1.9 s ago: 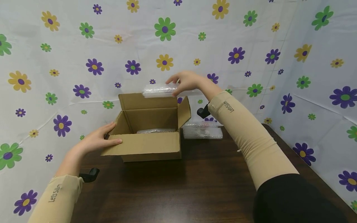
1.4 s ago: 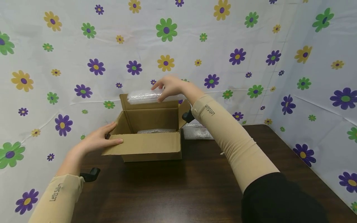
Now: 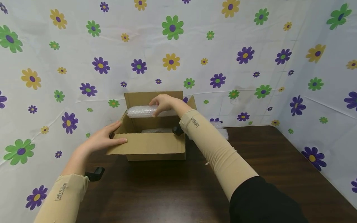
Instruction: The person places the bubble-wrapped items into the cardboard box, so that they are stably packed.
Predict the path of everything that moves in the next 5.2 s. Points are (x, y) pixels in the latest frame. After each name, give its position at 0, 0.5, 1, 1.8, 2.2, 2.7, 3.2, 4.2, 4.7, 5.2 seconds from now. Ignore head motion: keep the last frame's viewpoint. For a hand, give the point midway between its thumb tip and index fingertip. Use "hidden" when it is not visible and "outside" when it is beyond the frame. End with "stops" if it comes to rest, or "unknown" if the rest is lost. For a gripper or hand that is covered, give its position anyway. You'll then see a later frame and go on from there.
long bubble-wrapped package: (224, 134) (224, 134) (224, 134) (224, 134) (224, 134) (224, 134) (224, 134) (205, 133) stops
right hand: (149, 111) (152, 111) (153, 106) (195, 97) (208, 111) (210, 125) (206, 132) stops

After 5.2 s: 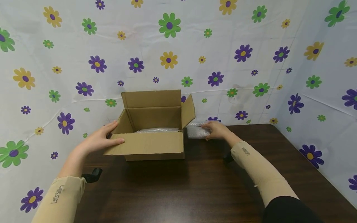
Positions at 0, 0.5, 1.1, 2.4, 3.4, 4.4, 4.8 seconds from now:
long bubble-wrapped package: (205, 132) (212, 127) (218, 113) (209, 86) (161, 98) (151, 121) (153, 125)
right hand: (204, 134) (209, 128) (215, 111) (205, 83) (157, 96) (144, 119) (147, 124)

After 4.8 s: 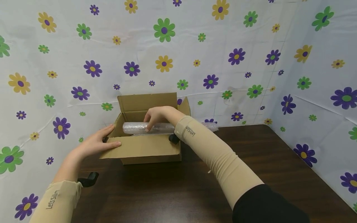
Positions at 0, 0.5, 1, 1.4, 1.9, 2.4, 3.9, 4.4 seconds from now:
long bubble-wrapped package: (149, 128) (154, 133) stops
bubble-wrapped item with pink label: (211, 127) (211, 127) (211, 127) (211, 127) (211, 127) (211, 127) (196, 125) (196, 125)
right hand: (143, 127) (143, 128) (149, 114) (170, 105) (194, 106) (202, 119) (198, 128) (199, 128)

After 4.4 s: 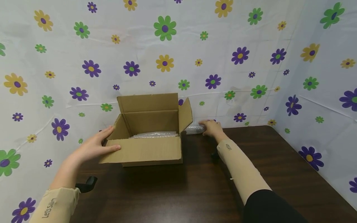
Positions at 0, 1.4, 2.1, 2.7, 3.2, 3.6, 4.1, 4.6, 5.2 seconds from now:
bubble-wrapped item with pink label: (199, 129) (209, 126) (216, 123) (219, 109) (218, 91) (205, 84) (182, 85) (162, 94) (153, 111)
right hand: (201, 129) (208, 125) (215, 121) (217, 105) (216, 88) (203, 81) (180, 81) (158, 90) (148, 108)

